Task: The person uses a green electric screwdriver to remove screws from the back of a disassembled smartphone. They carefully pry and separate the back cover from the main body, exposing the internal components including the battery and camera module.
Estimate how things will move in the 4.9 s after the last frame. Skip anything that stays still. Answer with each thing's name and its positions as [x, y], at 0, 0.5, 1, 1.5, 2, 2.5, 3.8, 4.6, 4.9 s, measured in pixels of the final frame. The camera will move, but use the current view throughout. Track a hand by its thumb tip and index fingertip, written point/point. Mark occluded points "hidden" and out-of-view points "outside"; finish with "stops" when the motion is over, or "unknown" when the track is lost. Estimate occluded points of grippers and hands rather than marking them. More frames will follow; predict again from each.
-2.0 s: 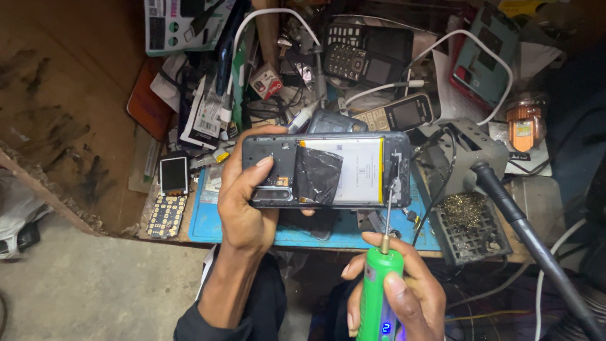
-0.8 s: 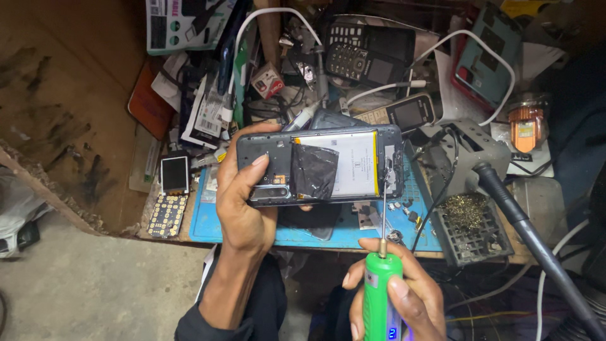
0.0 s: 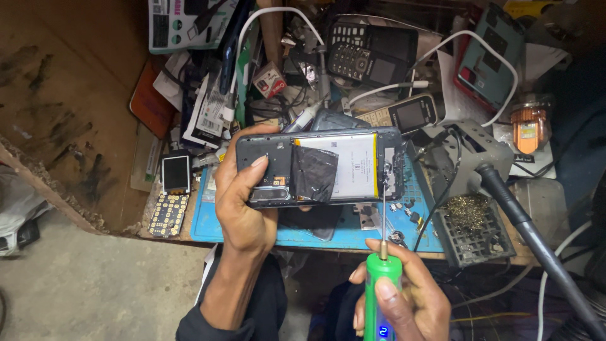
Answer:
dark smartphone with exposed battery: [320, 168] [314, 166] [315, 165] [330, 176] [323, 156] [345, 192] [324, 202] [288, 165] [288, 166]
green electric screwdriver: [383, 294] [386, 290] [395, 300] [429, 326] [424, 326] [459, 252] [433, 242] [392, 294] [388, 286]
left hand: [260, 161]/[274, 130] [255, 161]/[268, 127] [257, 155]/[260, 126] [262, 155]/[269, 126] [261, 143]/[254, 110] [277, 182]/[271, 149] [266, 183]/[262, 147] [236, 167]/[222, 141] [235, 167]/[221, 142]
right hand: [383, 285]/[377, 248] [367, 283]/[387, 244] [375, 303]/[396, 262] [438, 334]/[403, 294] [422, 332]/[404, 289] [430, 225]/[464, 194] [396, 226]/[415, 209] [377, 293]/[378, 235] [377, 275]/[369, 234]

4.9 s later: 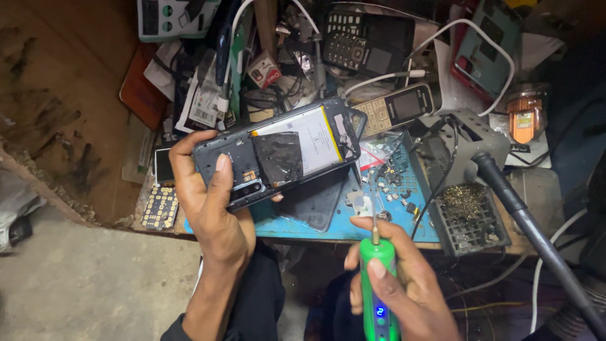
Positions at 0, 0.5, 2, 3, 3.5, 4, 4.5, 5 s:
dark smartphone with exposed battery: [277, 154] [278, 153] [286, 155] [282, 153] [288, 156] [292, 157] [283, 153] [282, 149]
green electric screwdriver: [380, 276] [370, 281] [372, 278] [370, 280] [372, 278] [391, 274] [370, 280] [369, 283]
left hand: [223, 156]/[208, 130] [224, 156]/[208, 131] [228, 158]/[216, 131] [229, 156]/[213, 130] [233, 157]/[219, 132] [234, 158]/[225, 131] [229, 155]/[216, 130] [229, 156]/[214, 131]
right hand: [369, 265]/[362, 225] [362, 266]/[347, 232] [364, 265]/[354, 228] [360, 267]/[352, 227] [362, 265]/[356, 228] [395, 263]/[378, 220] [361, 268]/[351, 229] [364, 271]/[349, 234]

